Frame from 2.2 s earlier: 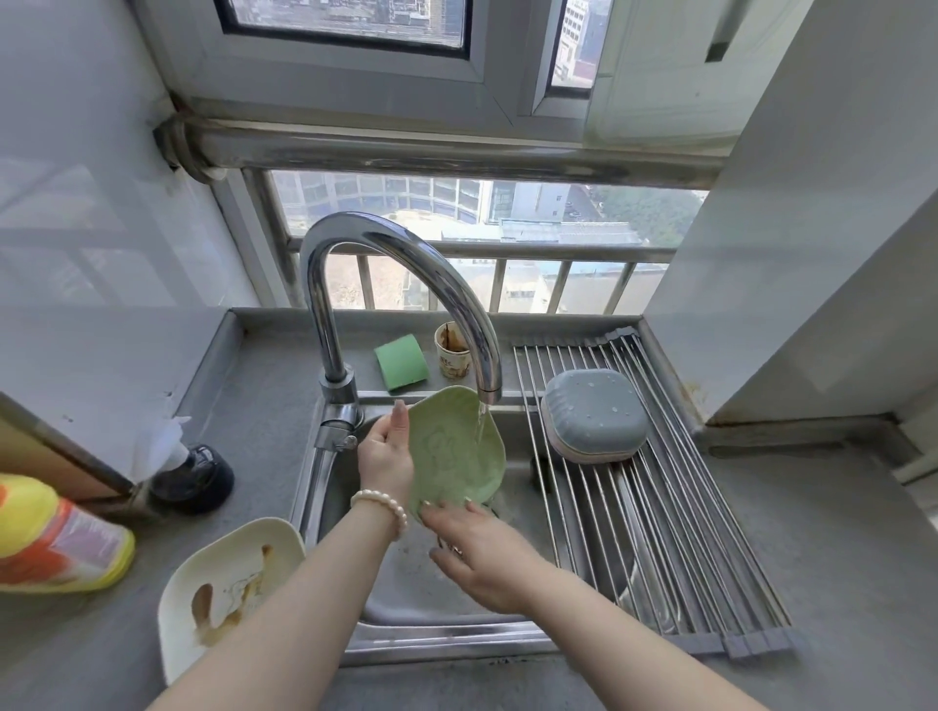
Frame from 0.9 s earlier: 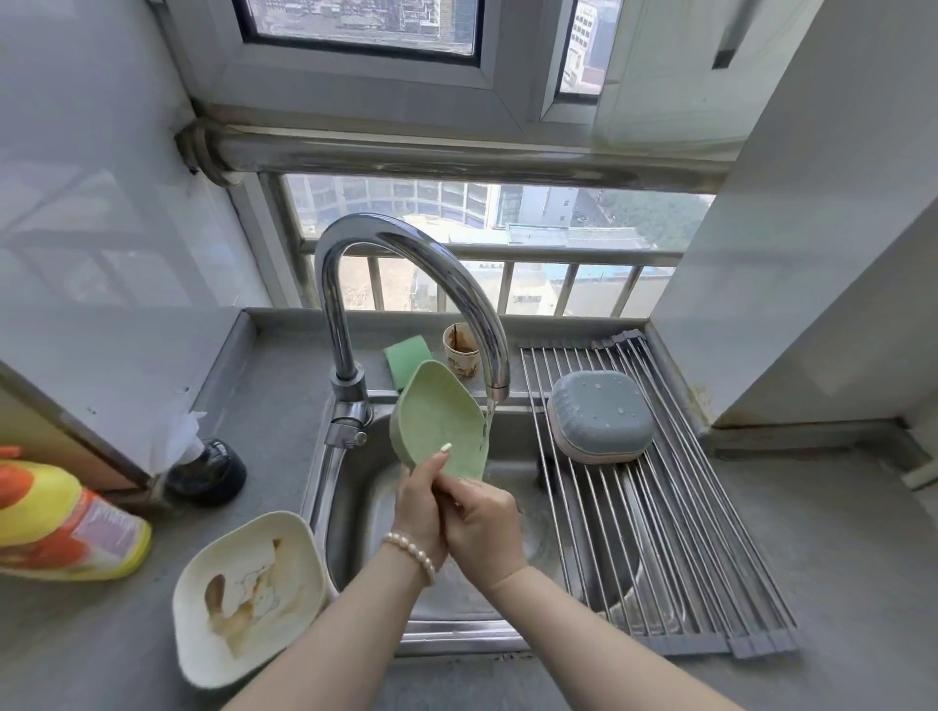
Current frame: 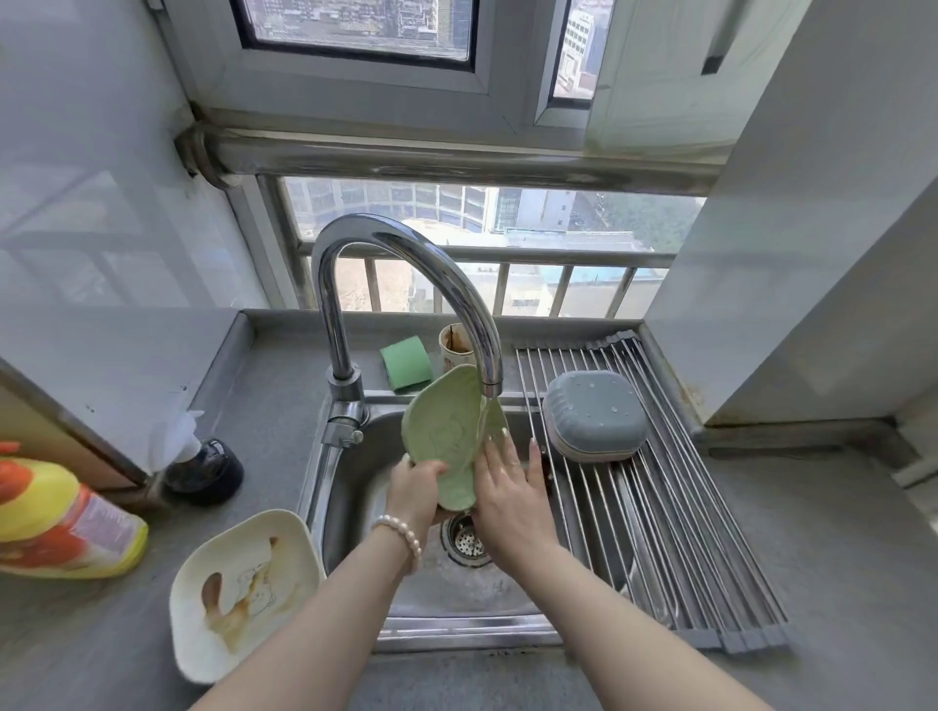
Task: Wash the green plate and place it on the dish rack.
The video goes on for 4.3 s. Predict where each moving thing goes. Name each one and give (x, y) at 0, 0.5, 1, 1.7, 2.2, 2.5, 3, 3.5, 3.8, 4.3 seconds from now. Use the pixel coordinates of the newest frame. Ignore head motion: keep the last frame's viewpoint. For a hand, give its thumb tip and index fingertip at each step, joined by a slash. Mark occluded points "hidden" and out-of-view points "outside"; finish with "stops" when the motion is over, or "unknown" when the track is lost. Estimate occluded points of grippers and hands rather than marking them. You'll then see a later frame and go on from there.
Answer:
green plate: (453, 432) (446, 416) (448, 428) (444, 440) (450, 431) (449, 441) (450, 453) (459, 441) (453, 475) (481, 471)
left hand: (445, 465)/(449, 451) (443, 438)/(451, 438) (441, 472)/(435, 449) (432, 489)/(437, 462) (448, 457)/(462, 448) (440, 473)/(453, 463) (423, 478)/(445, 477) (412, 415)/(419, 403) (406, 431)/(424, 434) (448, 461)/(451, 467)
right hand: (484, 517)/(484, 462) (440, 487)/(424, 481) (475, 521)/(458, 491) (497, 504)/(487, 472) (471, 503)/(458, 500) (482, 503)/(468, 475) (503, 521)/(498, 514) (453, 507)/(464, 509) (496, 514)/(477, 464) (537, 447)/(528, 402)

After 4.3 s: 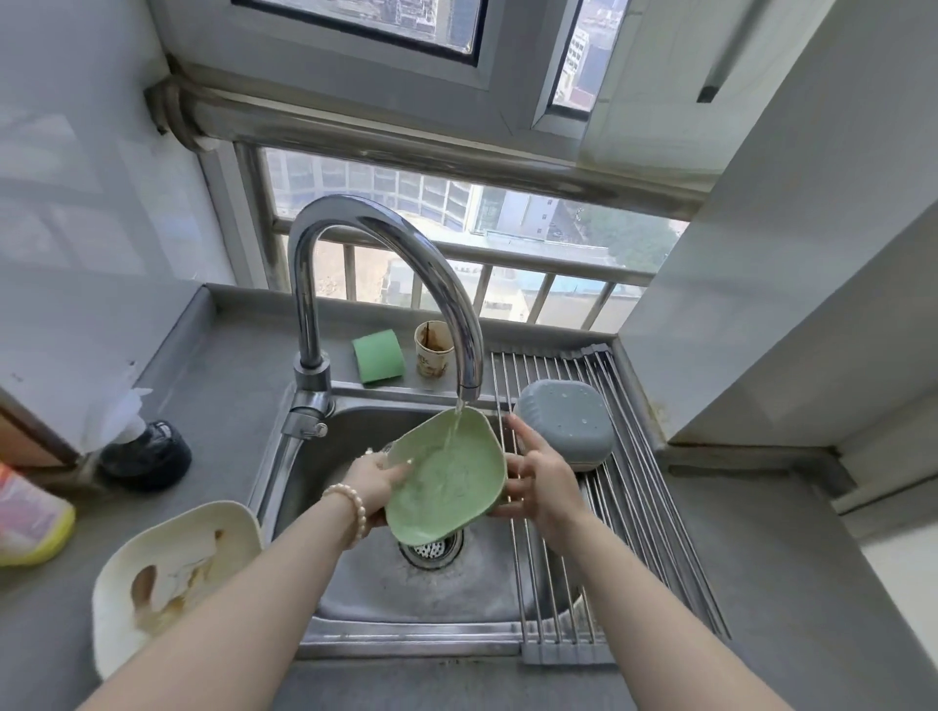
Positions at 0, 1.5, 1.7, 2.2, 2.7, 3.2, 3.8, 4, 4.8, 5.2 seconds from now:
green plate: (447, 476) (436, 479) (445, 459) (466, 506) (487, 511) (462, 475) (419, 495) (420, 491) (455, 464) (414, 469)
left hand: (413, 464)/(415, 470) (410, 421)/(416, 408) (398, 404)/(423, 437) (438, 419)/(444, 441) (508, 413)/(497, 429) (458, 410)/(442, 405) (405, 403)/(416, 419) (407, 398)/(410, 414) (413, 413)/(425, 447) (365, 425)/(370, 455)
right hand: (506, 457)/(501, 410) (458, 516)/(451, 506) (482, 496)/(469, 463) (426, 442)/(430, 409) (523, 419)/(510, 439) (525, 432)/(508, 443) (410, 417)/(417, 411) (403, 415)/(429, 442) (506, 421)/(500, 440) (400, 450)/(447, 396)

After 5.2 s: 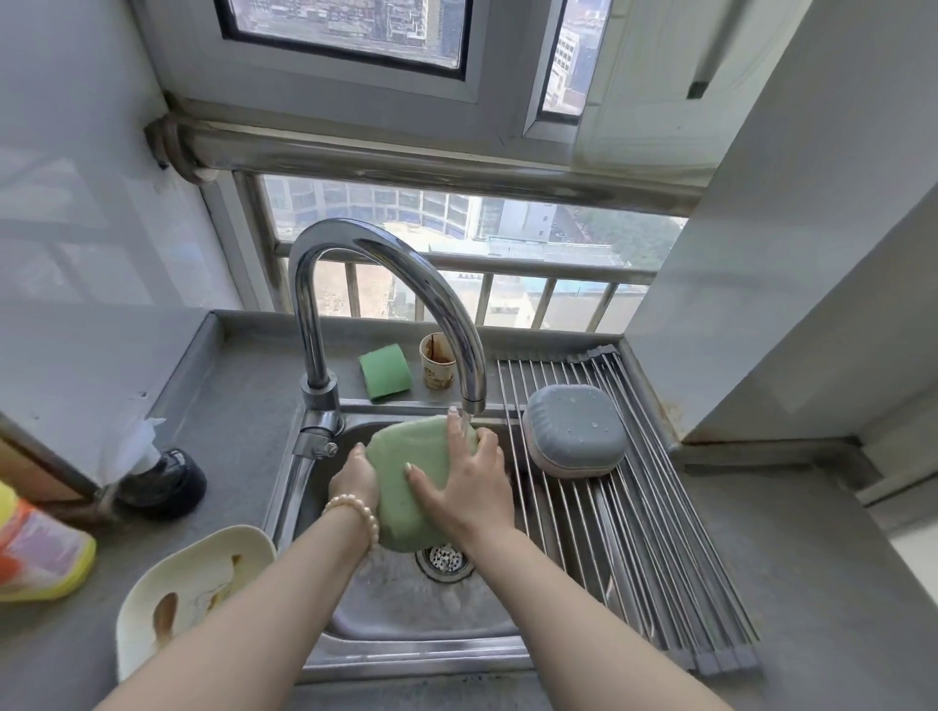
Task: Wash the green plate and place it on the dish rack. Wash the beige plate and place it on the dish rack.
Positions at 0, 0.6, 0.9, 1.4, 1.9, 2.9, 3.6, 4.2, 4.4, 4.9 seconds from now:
green plate: (425, 481) (462, 496) (466, 508) (454, 484) (441, 500) (501, 491) (576, 411) (575, 429) stops
left hand: (374, 439)/(381, 469) (428, 444)/(429, 448) (396, 454)/(438, 502) (411, 495)/(417, 455) (378, 505)/(394, 506) (451, 463)/(457, 490) (570, 401)/(550, 413) (568, 463)/(545, 453) (509, 520)/(488, 509) (225, 572)/(240, 558)
right hand: (409, 462)/(453, 406) (490, 474)/(514, 453) (471, 489)/(477, 446) (510, 511)/(490, 477) (492, 497)/(484, 471) (535, 491)/(550, 442) (604, 392)/(626, 370) (609, 417)/(617, 387) (575, 462)/(571, 442) (296, 584)/(327, 592)

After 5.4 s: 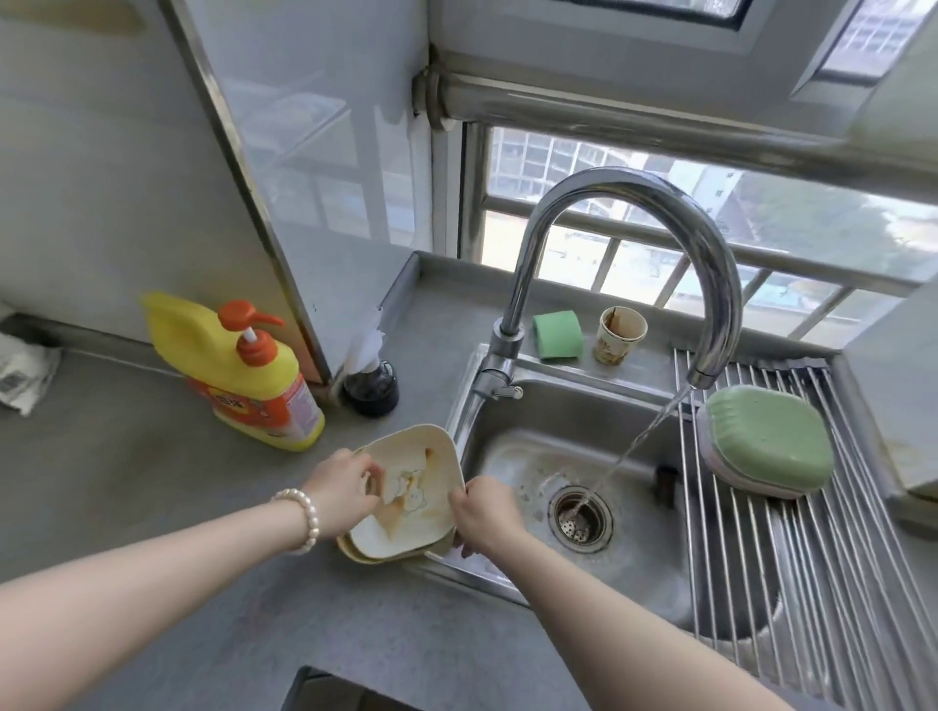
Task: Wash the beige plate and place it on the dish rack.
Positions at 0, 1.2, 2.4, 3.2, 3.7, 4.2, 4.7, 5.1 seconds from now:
beige plate: (406, 493) (498, 507) (539, 477) (548, 474) (556, 466) (566, 457) (534, 463) (540, 452)
left hand: (379, 493)/(381, 474) (445, 462)/(460, 448) (490, 456)/(510, 435) (488, 455)/(509, 434) (497, 433)/(515, 425) (504, 426)/(523, 414) (491, 404)/(511, 411) (513, 475)/(498, 440)
right hand: (463, 494)/(457, 524) (520, 412)/(505, 410) (540, 509)/(554, 451) (524, 501)/(542, 447) (474, 516)/(486, 452) (465, 485)/(495, 418) (579, 557)/(578, 528) (575, 562)/(564, 548)

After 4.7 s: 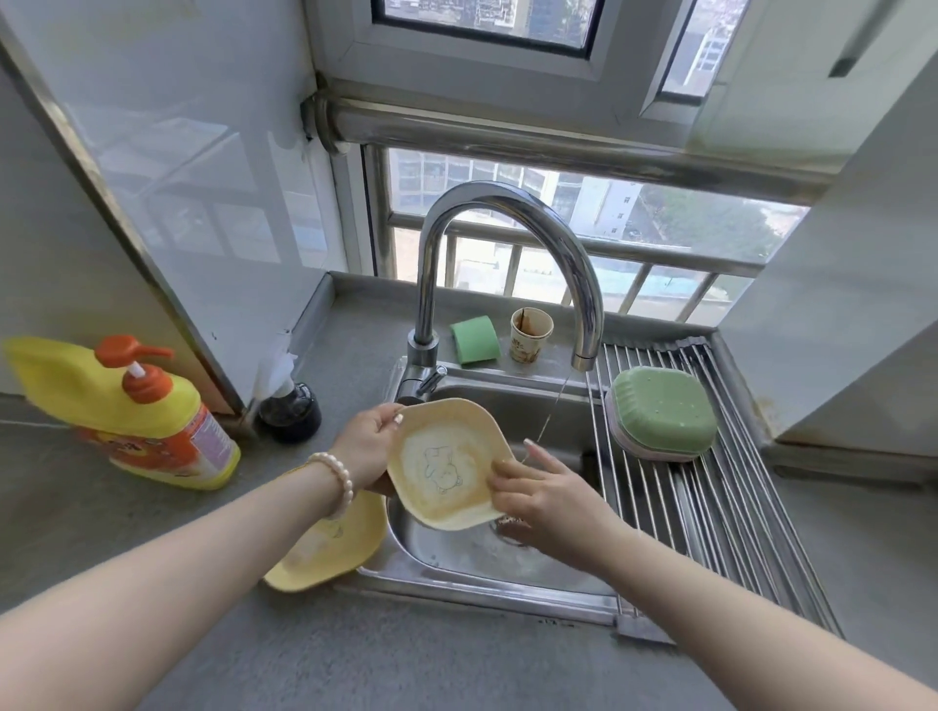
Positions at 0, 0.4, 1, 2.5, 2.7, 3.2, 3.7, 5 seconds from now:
beige plate: (450, 463) (453, 452) (432, 495) (452, 441) (475, 452) (456, 419) (448, 421) (450, 431)
left hand: (403, 413)/(423, 417) (430, 477)/(414, 447) (397, 452)/(412, 458) (409, 411)/(439, 418) (436, 418)/(457, 430) (412, 396)/(440, 397) (461, 465)/(466, 440) (392, 408)/(410, 418)
right hand: (502, 546)/(499, 519) (498, 552)/(484, 539) (446, 555)/(444, 471) (449, 428)/(462, 379) (418, 400)/(428, 412) (514, 400)/(489, 419) (489, 398)/(494, 399) (486, 400)/(486, 379)

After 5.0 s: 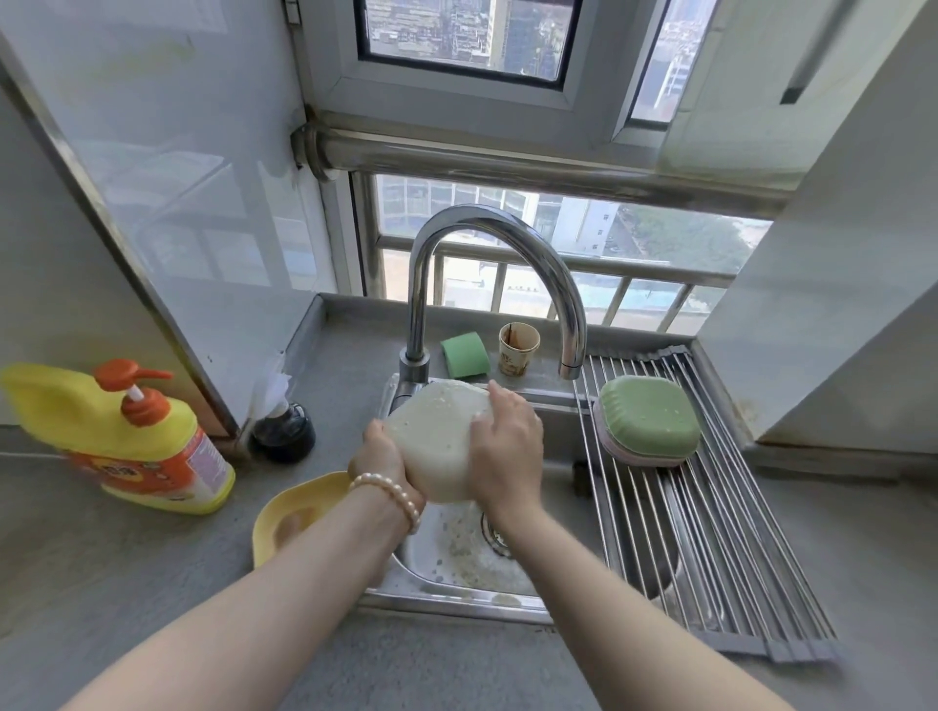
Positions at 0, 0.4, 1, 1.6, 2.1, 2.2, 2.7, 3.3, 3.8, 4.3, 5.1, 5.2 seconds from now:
beige plate: (444, 441) (465, 469) (468, 470) (469, 463) (477, 458) (468, 455) (477, 458) (462, 448) (430, 509) (429, 513) (485, 465) (498, 460)
left hand: (387, 421)/(404, 430) (412, 393)/(426, 431) (444, 390)/(431, 439) (426, 447)/(447, 443) (420, 427)/(446, 435) (422, 428)/(441, 432) (429, 416)/(445, 422) (443, 460)/(432, 429) (386, 516)/(426, 454) (398, 490)/(410, 460) (451, 430)/(465, 422) (460, 422)/(474, 413)
right hand: (478, 408)/(477, 389) (487, 372)/(484, 402) (462, 382)/(500, 438) (449, 506)/(483, 441) (453, 542)/(446, 494) (473, 515)/(483, 454) (428, 548)/(415, 481) (508, 537)/(498, 528) (487, 548)/(469, 495) (453, 380)/(455, 391) (482, 452)/(484, 473) (495, 487)/(499, 519)

